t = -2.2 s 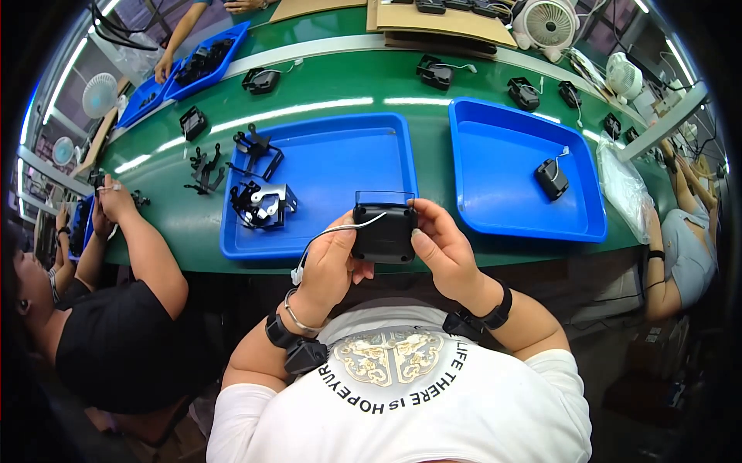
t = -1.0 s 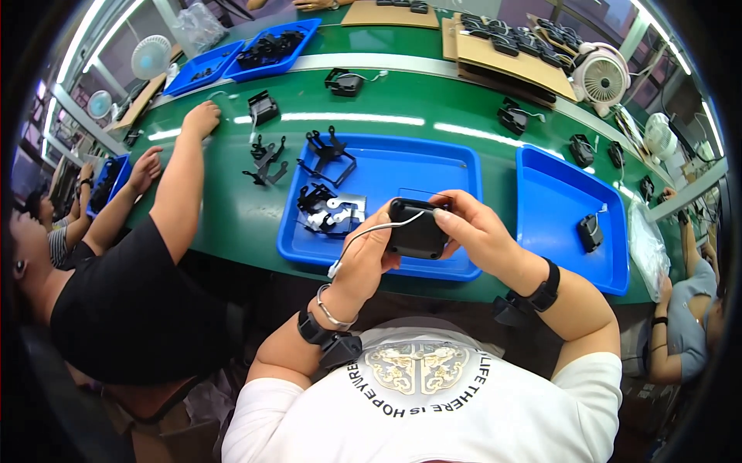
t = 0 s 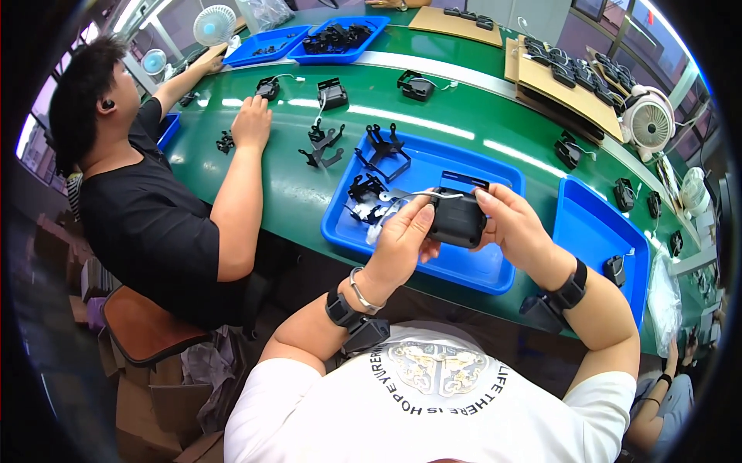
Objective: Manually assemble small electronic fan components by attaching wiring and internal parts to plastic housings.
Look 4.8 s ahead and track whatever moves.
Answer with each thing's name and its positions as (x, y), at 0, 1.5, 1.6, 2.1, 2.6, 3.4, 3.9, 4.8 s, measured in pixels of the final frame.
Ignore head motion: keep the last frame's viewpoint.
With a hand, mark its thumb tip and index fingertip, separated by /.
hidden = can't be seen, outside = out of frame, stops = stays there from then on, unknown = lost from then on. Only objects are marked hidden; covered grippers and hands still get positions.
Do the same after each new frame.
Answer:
black fan housing with bracket and white wire: (458, 218) (540, 144) stops
left hand: (427, 209)/(442, 200) (434, 287)/(449, 265) (434, 287)/(448, 265) (433, 283)/(447, 261) (453, 281)/(471, 264) (350, 43)/(317, 25) (334, 38)/(310, 35) (343, 80)/(319, 73)
right hand: (484, 191)/(472, 196) (530, 177)/(525, 167) (519, 225)/(513, 206) (491, 285)/(495, 269) (485, 292)/(490, 280) (482, 293)/(486, 275) (481, 295)/(486, 272) unknown

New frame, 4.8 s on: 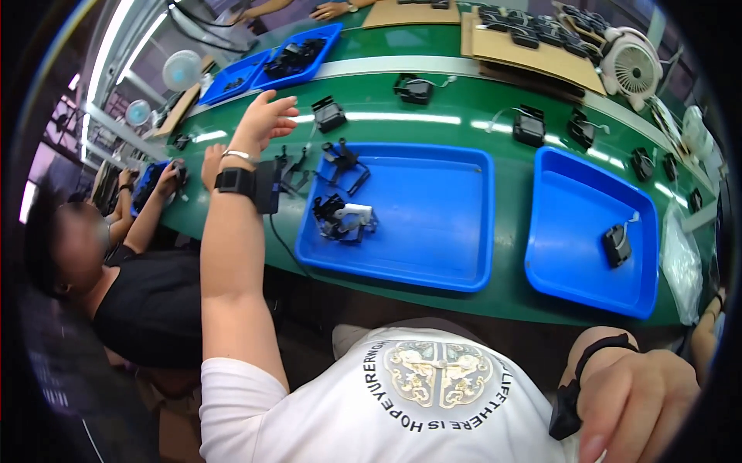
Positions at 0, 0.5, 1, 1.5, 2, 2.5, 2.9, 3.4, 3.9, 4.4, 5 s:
clear plastic bag: (235, 37) (235, 37) outside (287, 44) (184, 116) (289, 161) (552, 142) (586, 160) (590, 150) (611, 187) (619, 204)
bunch of small black knob screws: hidden hidden hidden hidden (224, 180) (413, 303) (620, 303) (610, 262) (612, 243) (629, 267) (626, 271)
left hand: (295, 98)/(275, 95) (270, 36)/(246, 49) (231, 104)/(238, 103) (203, 49)/(219, 42) (169, 123)/(170, 110) (241, 205)/(297, 229) (587, 115)/(636, 139) (543, 145)/(553, 131) (529, 120)/(539, 103) (528, 140)/(531, 121) (557, 264)/(571, 253)

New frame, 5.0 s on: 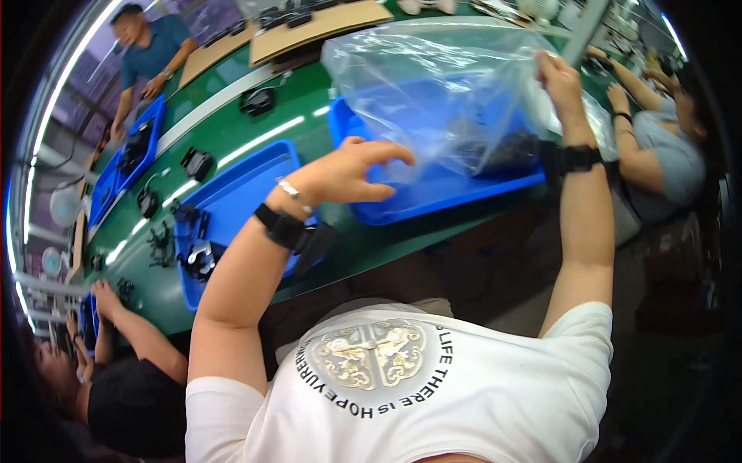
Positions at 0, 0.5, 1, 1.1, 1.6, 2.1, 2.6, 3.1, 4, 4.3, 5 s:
clear plastic bag: (446, 98) (434, 103) (453, 87) (461, 93) (426, 108) (402, 109) (417, 118) (392, 94) (392, 80) (429, 54) (380, 60)
bunch of small black knob screws: (501, 150) (492, 158) (495, 142) (506, 144) (448, 155) (417, 160) (402, 178) (395, 167) (385, 197) stops
left hand: (393, 184)/(406, 167) (398, 193)/(397, 175) (406, 178)/(404, 175) (409, 163)/(411, 168) (389, 181)/(385, 183) (363, 181)/(366, 188) (348, 179)/(351, 179) (347, 177)/(356, 179) (340, 166)/(345, 162) (348, 153)/(352, 146) (355, 318)/(145, 172)
right hand: (544, 56)/(537, 61) (529, 133)/(524, 133) (563, 86)/(555, 83) (570, 79)/(563, 75) (504, 42)/(514, 53) (449, 5)/(465, 9) (580, 107)/(527, 50) (428, 65)/(418, 80) (478, 32)/(464, 27) (534, 33)/(517, 25) (407, 37)/outside

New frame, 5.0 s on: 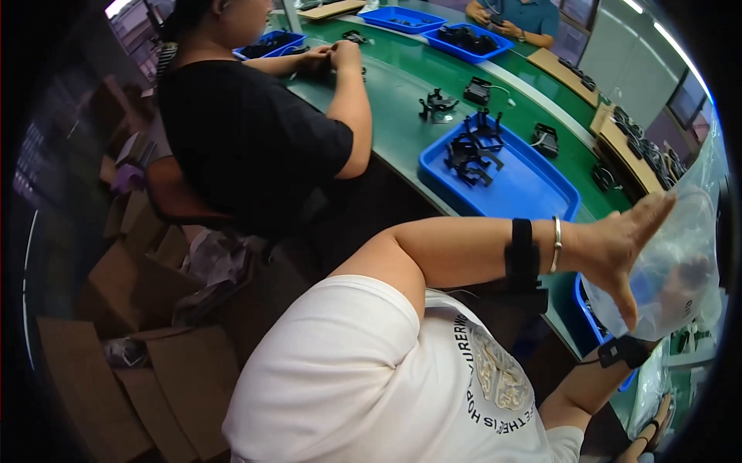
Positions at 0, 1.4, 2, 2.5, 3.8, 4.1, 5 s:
clear plastic bag: (672, 255) (597, 222) (482, 259) (265, 278) (122, 304) (162, 313) hidden
left hand: (613, 328)/(666, 193) (576, 281)/(595, 195) (458, 278)/(488, 241) (245, 268)/(247, 261) (117, 301)/(107, 316) (207, 305)/(205, 302) (452, 236)/(455, 235)
right hand: (687, 265)/(701, 253) (595, 281)/(598, 270) (499, 292)/(486, 265) (530, 290)/(527, 283) (550, 274)/(547, 271) (526, 291)/(526, 291) (623, 142)/(638, 149)

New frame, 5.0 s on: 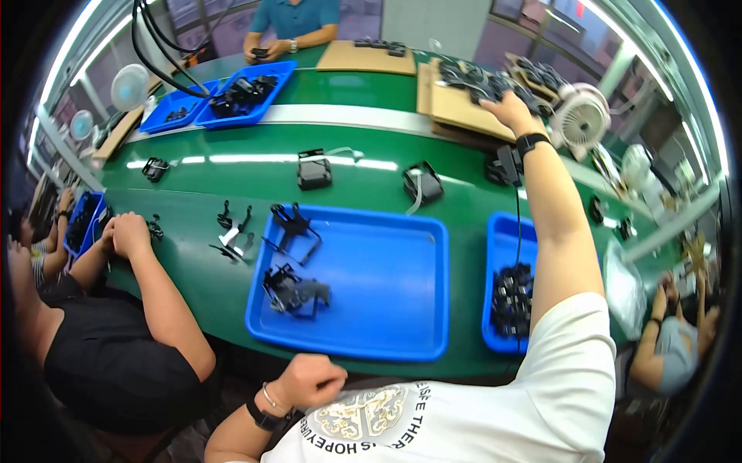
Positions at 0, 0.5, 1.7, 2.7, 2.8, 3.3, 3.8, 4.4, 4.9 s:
black fan housing with white wire: (492, 93) (479, 88) (314, 380) (342, 345) (349, 347) (370, 347) (366, 325) (391, 350) (385, 349)
black U-shaped metal bracket: hidden hidden hidden (392, 351) (397, 350) (404, 361) (379, 307) (404, 370) (394, 375)
left hand: (337, 378)/(339, 378) (342, 380)/(344, 378) (306, 380)/(314, 355) (343, 348)/(333, 316) (349, 354)/(337, 319) (365, 343)/(358, 321) (357, 334)/(348, 301) (388, 362)/(373, 320) (386, 355)/(375, 322)
right hand: (482, 102)/(502, 98) (466, 95)/(494, 94) (342, 356)/(344, 310) (385, 383)/(384, 377) (387, 384)/(388, 378) (391, 369)/(389, 347) (360, 353)/(378, 334) (491, 267)/(492, 260) (505, 270)/(505, 260)

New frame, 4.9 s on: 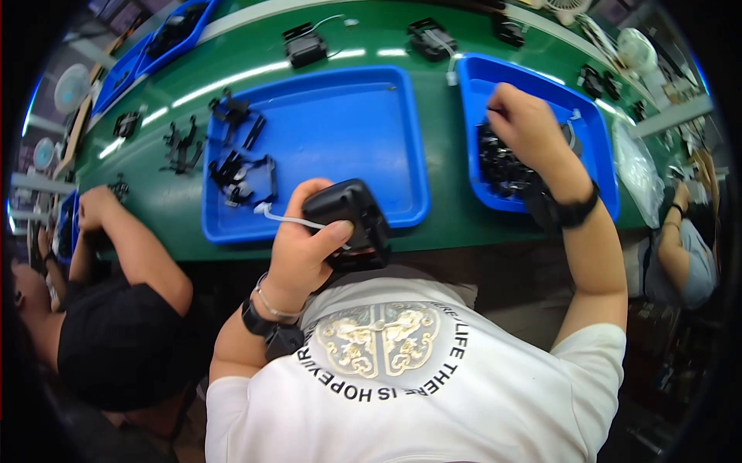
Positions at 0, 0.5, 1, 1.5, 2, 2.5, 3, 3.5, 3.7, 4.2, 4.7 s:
black fan housing with white wire: (344, 218) (338, 221) (340, 225) (338, 231) (345, 234) (349, 224) (342, 220) (334, 222) (333, 221) (343, 226) (312, 209)
black U-shaped metal bracket: (365, 252) (358, 253) (361, 258) (355, 269) (359, 270) (366, 263) (361, 258) (355, 258) (355, 257) (365, 257) (342, 205)
small black knob screw: hidden hidden (491, 201) (391, 227) (383, 227) (390, 223) (387, 216) (375, 215) (374, 213) (373, 208) (346, 195)
left hand: (345, 226)/(331, 188) (341, 227)/(328, 192) (343, 229)/(331, 194) (343, 233)/(331, 199) (359, 238)/(341, 204) (369, 240)/(342, 198) (354, 223)/(336, 192) (349, 229)/(326, 196) (349, 230)/(326, 197) (357, 241)/(333, 199) (334, 225)/(304, 190)
right hand: (492, 113)/(490, 101) (491, 184)/(496, 169) (490, 204)/(496, 195) (395, 236)/(395, 207) (384, 240)/(388, 219) (380, 221)/(393, 214) (388, 220)/(398, 210) (372, 224)/(385, 206) (371, 220)/(380, 208) (367, 201)/(380, 200) (358, 298)/(339, 228)

